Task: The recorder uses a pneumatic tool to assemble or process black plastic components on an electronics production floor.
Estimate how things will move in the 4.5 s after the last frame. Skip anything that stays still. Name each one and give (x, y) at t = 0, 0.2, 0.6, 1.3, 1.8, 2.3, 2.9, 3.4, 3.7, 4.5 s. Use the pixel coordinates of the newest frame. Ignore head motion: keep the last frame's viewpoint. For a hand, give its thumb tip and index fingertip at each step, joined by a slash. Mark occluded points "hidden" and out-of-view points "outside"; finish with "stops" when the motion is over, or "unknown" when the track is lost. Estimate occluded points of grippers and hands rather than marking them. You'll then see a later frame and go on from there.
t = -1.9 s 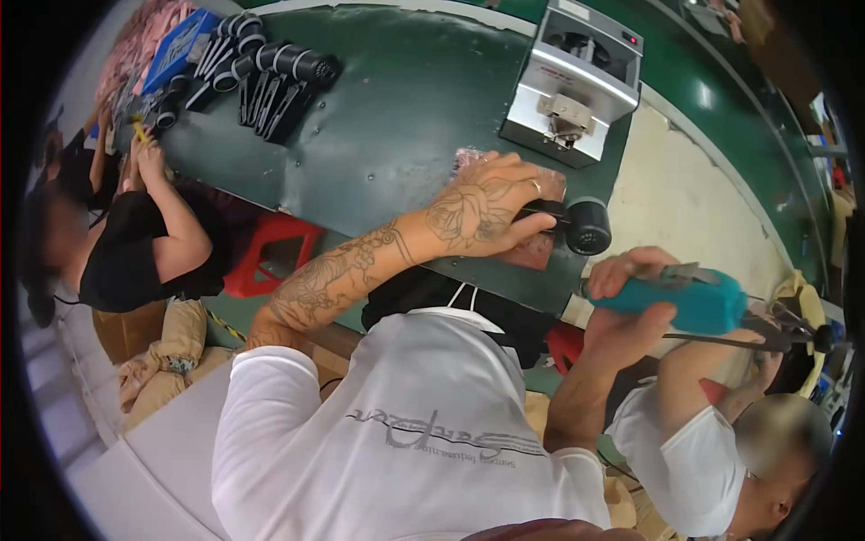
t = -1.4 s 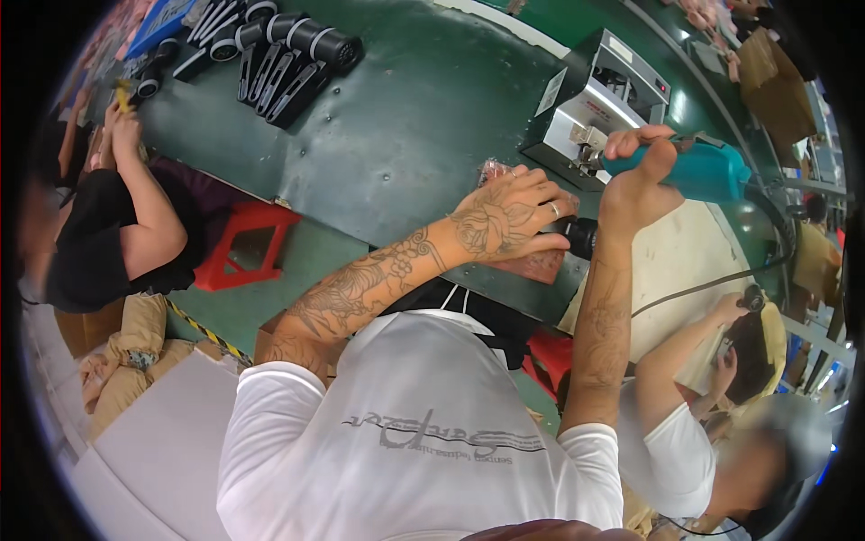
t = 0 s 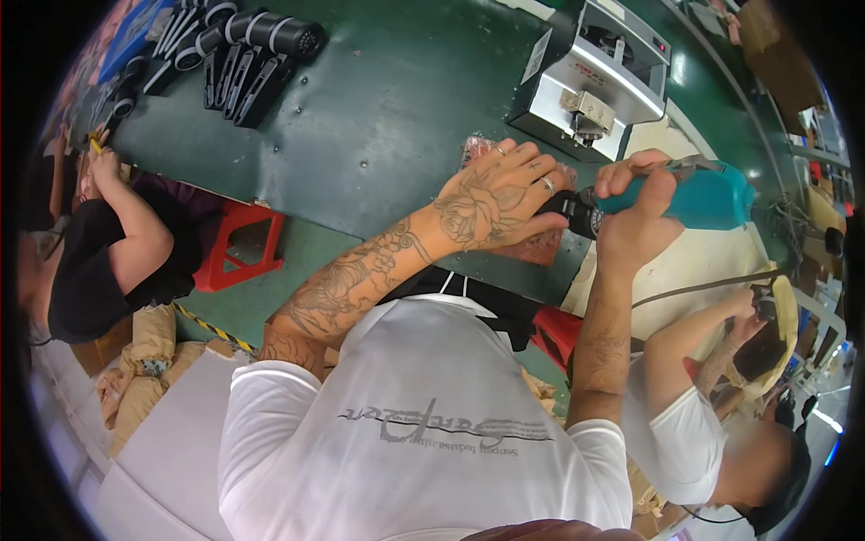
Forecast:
teal electric screwdriver: (683, 196) (707, 162) (681, 141) (682, 241) (666, 249) (689, 349) (654, 320) (657, 291) (656, 304) (665, 305)
black handheld fan housing: (558, 208) (564, 207) (559, 206) (561, 204) (560, 204) (490, 174) (308, 45) stops
black handheld fan housing: hidden hidden hidden hidden hidden hidden hidden (708, 223) (708, 223) (612, 243)
left hand: (561, 225)/(557, 184) (559, 216)/(559, 182) (553, 210)/(559, 184) (553, 204)/(568, 181) (550, 216)/(566, 186) (449, 192)/(457, 173) (325, 95)/(319, 57) (591, 204)/(604, 190) (701, 233)/(685, 197) (592, 247)/(599, 224)
right hand: (667, 179)/(636, 164) (700, 134)/(658, 106) (667, 115)/(636, 103) (668, 239)/(643, 192) (634, 238)/(625, 216) (689, 361)/(662, 304) (638, 317)/(627, 277) (628, 292)/(633, 260) (627, 305)/(639, 278) (648, 301)/(643, 261)

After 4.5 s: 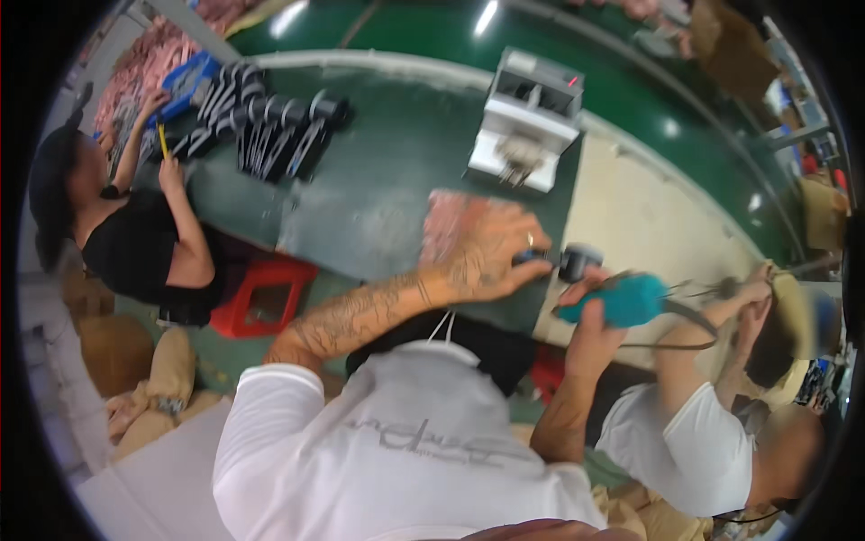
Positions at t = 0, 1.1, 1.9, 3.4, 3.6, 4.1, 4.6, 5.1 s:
teal electric screwdriver: (618, 302) (576, 148) (586, 199) hidden (586, 224) (584, 219) (612, 319) (582, 295)
black handheld fan housing: (557, 258) (509, 234) (510, 237) (512, 233) (509, 232) (506, 229) (415, 204) (317, 146)
left hand: (543, 268)/(545, 246) (507, 252)/(512, 218) (509, 253)/(513, 220) (504, 239)/(514, 214) (504, 240)/(515, 215) (502, 241)/(511, 214) (399, 222)/(399, 199) (316, 167)/(312, 138)
right hand: (593, 297)/(590, 269) (556, 140)/(546, 139) (563, 190)/(556, 190) unknown

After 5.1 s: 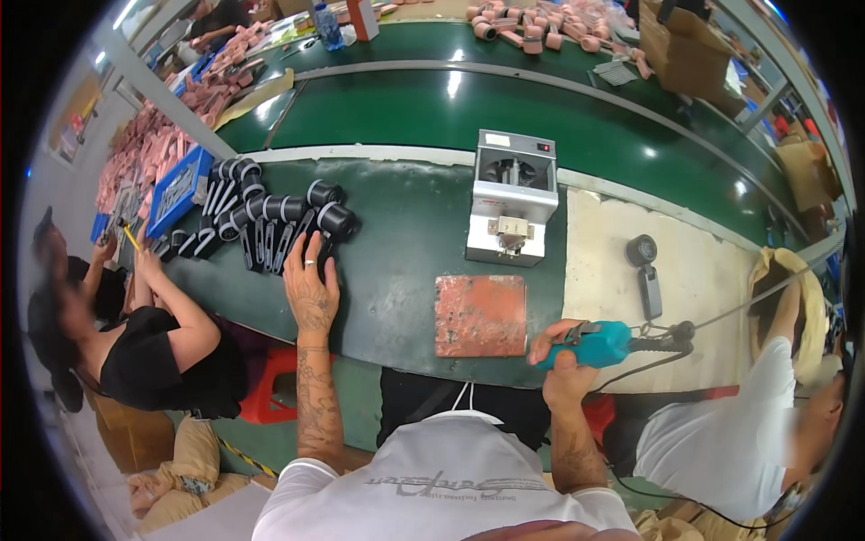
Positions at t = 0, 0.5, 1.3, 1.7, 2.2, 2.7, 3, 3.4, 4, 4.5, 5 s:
teal electric screwdriver: (588, 346) (586, 347) (624, 371) (606, 342) (594, 311) (597, 274) (570, 208) (561, 203) (582, 253) (574, 264) (572, 205)
black handheld fan housing: (646, 272) (646, 272) (639, 271) (528, 301) (520, 307) (521, 310) (518, 315) (517, 304) stops
left hand: (326, 261)/(319, 233) (590, 288)/(593, 260) (629, 284)/(624, 265) (527, 315)/(524, 292) (515, 324)/(513, 297) (523, 321)/(514, 298) (522, 328)/(519, 298) (520, 321)/(517, 289) (521, 321)/(517, 288) (516, 322)/(514, 289) (513, 311)/(515, 285)
right hand: (568, 361)/(553, 329) (555, 360)/(555, 335) (586, 370)/(588, 351) (586, 346)/(577, 318) (593, 319)/(562, 281) (596, 279)/(561, 237) (551, 200)/(538, 189) (535, 195)/(525, 197) (556, 253)/(547, 240) (544, 265)/(541, 262) (547, 197)/(538, 189)

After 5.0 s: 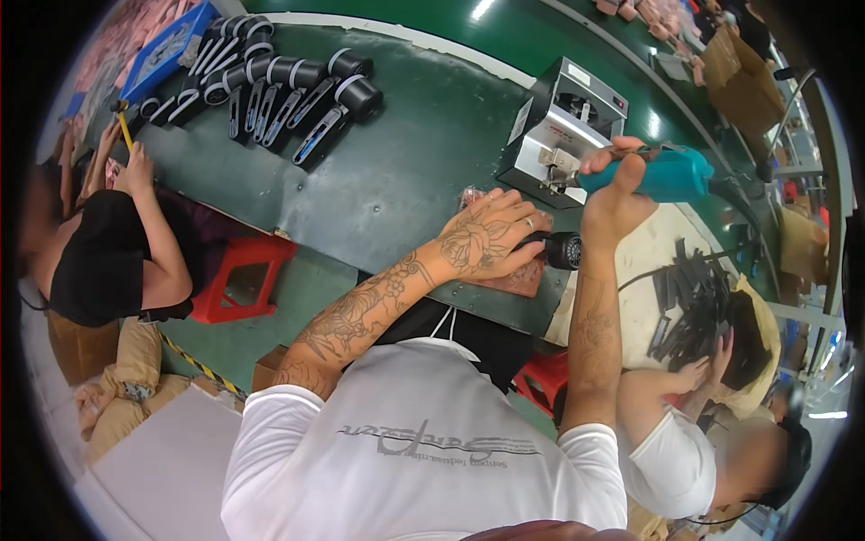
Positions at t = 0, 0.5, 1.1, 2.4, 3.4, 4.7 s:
teal electric screwdriver: (651, 176) (652, 204) (638, 259) (643, 327) (624, 307) (617, 297)
black handheld fan housing: (543, 246) (544, 246) (544, 247) (360, 137) (357, 102) (350, 103)
left hand: (535, 251)/(544, 225) (534, 251)/(541, 228) (534, 254)/(542, 231) (356, 156)/(352, 133) (364, 125)/(346, 104) (451, 155)/(440, 161)
right hand: (638, 158)/(615, 143) (639, 189)/(615, 174) (625, 253)/(606, 226) (635, 333)/(618, 294) (612, 306)/(601, 274) (602, 295)/(592, 266)

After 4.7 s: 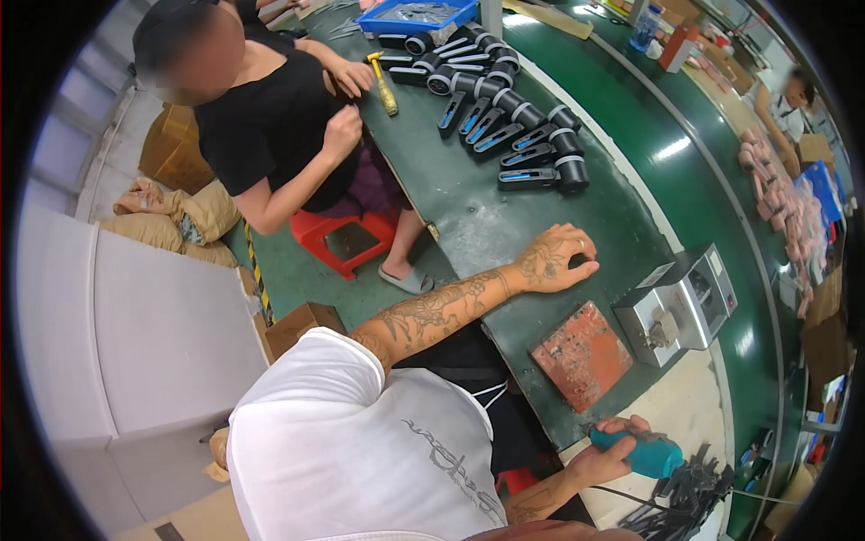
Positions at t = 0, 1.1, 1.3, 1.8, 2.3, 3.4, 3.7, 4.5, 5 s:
teal electric screwdriver: (639, 450) (641, 447) (640, 446) (639, 453) (649, 457) (707, 410) (700, 403) stops
right hand: (632, 440)/(637, 417) (634, 438)/(639, 414) (632, 438)/(637, 413) (628, 444)/(635, 419) (646, 439)/(646, 420) (712, 390)/(693, 387) (703, 384)/(685, 382) (697, 381)/(678, 382) (696, 378)/(677, 378)

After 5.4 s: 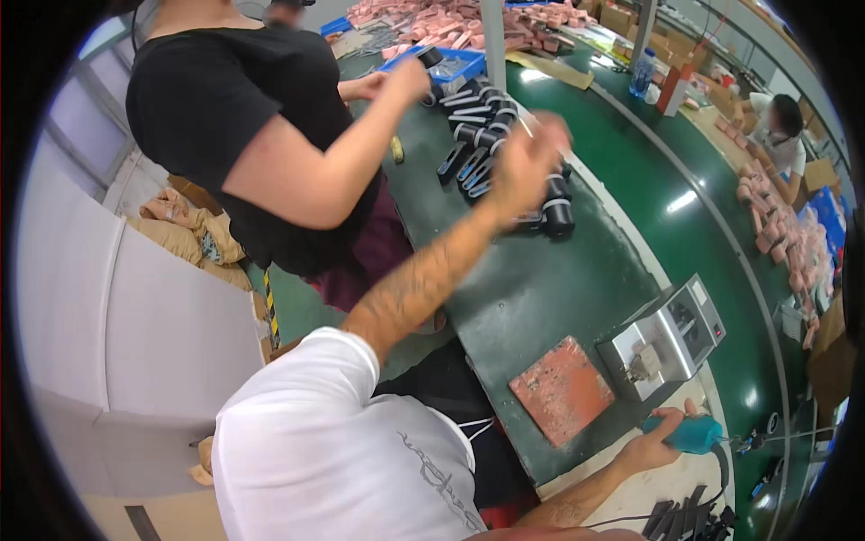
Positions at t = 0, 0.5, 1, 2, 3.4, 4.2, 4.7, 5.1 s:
left hand: (560, 140)/(559, 138) (580, 305)/(576, 297) (584, 308)/(578, 300) (585, 309)/(578, 304) (585, 308)/(579, 302) (583, 307)/(576, 303) (583, 307)/(579, 303) (571, 301)/(567, 294)
right hand: (682, 411)/(667, 412) (679, 412)/(669, 412) (678, 409)/(669, 411) (677, 410)/(658, 414) (674, 406)/(682, 399) (674, 408)/(671, 403) (674, 409)/(668, 404) (655, 402)/(668, 394)

